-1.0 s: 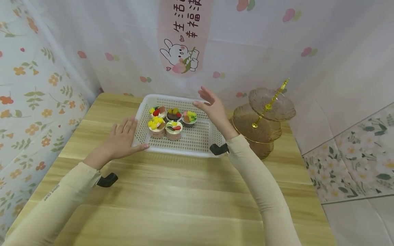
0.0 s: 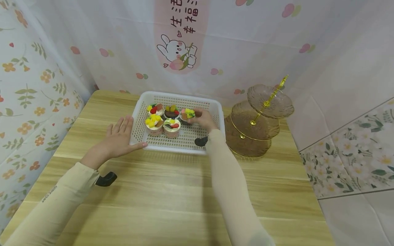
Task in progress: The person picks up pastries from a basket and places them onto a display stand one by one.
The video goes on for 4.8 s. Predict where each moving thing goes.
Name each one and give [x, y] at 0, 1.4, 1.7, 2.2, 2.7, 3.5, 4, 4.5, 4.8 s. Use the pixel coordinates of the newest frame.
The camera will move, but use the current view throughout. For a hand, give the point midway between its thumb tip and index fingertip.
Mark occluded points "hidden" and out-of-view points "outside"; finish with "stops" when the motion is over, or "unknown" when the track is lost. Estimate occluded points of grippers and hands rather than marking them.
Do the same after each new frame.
dark cupcake with pink, yellow and green toppings: [188, 115] [187, 98] [189, 90] [217, 87] [271, 94] [276, 103] stops
right hand: [191, 115] [191, 98] [195, 90] [224, 89] [278, 97] [283, 106] stops

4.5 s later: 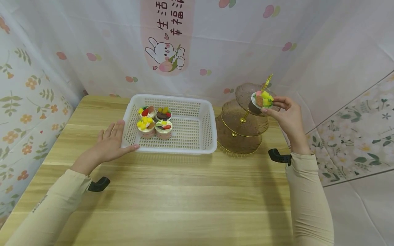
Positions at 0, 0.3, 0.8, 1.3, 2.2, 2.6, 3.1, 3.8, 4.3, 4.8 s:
right hand: [270, 103] [270, 104] [273, 105] [296, 93] [181, 87] [173, 115] [170, 124] stops

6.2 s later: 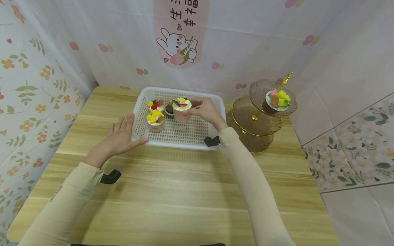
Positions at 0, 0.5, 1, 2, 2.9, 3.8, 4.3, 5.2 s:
pink cupcake with white cream and mixed fruit: [182, 108] [201, 104] [238, 116] [252, 115] [251, 117] stops
right hand: [186, 107] [205, 105] [243, 119] [259, 118] [259, 121] [258, 123] [265, 125] [193, 90]

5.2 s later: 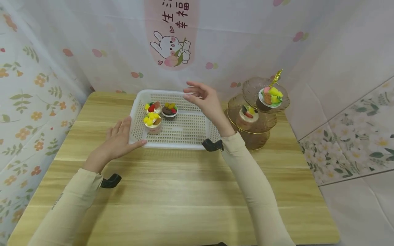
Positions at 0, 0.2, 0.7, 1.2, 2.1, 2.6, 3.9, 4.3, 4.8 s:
pink cupcake with yellow mango cubes: [153, 122] [153, 122] [153, 122] [152, 122] [152, 122] [153, 118] [177, 99] [196, 104] [218, 113]
right hand: [187, 90] [169, 93] [160, 115] [157, 120] [157, 121] [157, 118] [184, 99] [203, 104] [227, 114]

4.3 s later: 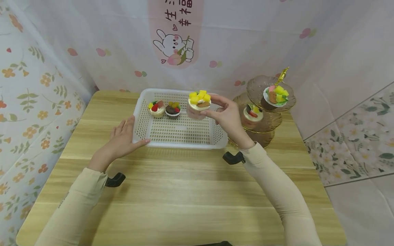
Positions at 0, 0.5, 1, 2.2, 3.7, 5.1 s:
pink cupcake with yellow mango cubes: [199, 103] [221, 112] [250, 123] [277, 124] [276, 119] [273, 117]
right hand: [206, 103] [230, 113] [259, 125] [286, 126] [285, 120] [284, 114]

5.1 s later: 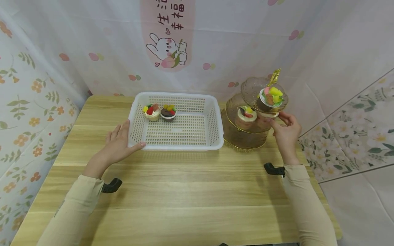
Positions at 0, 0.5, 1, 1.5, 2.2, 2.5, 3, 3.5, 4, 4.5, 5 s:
right hand: [277, 114] [275, 113] [273, 114] [274, 115] [277, 117] [282, 118] [254, 122] [220, 106] [188, 91] [178, 101] [175, 110]

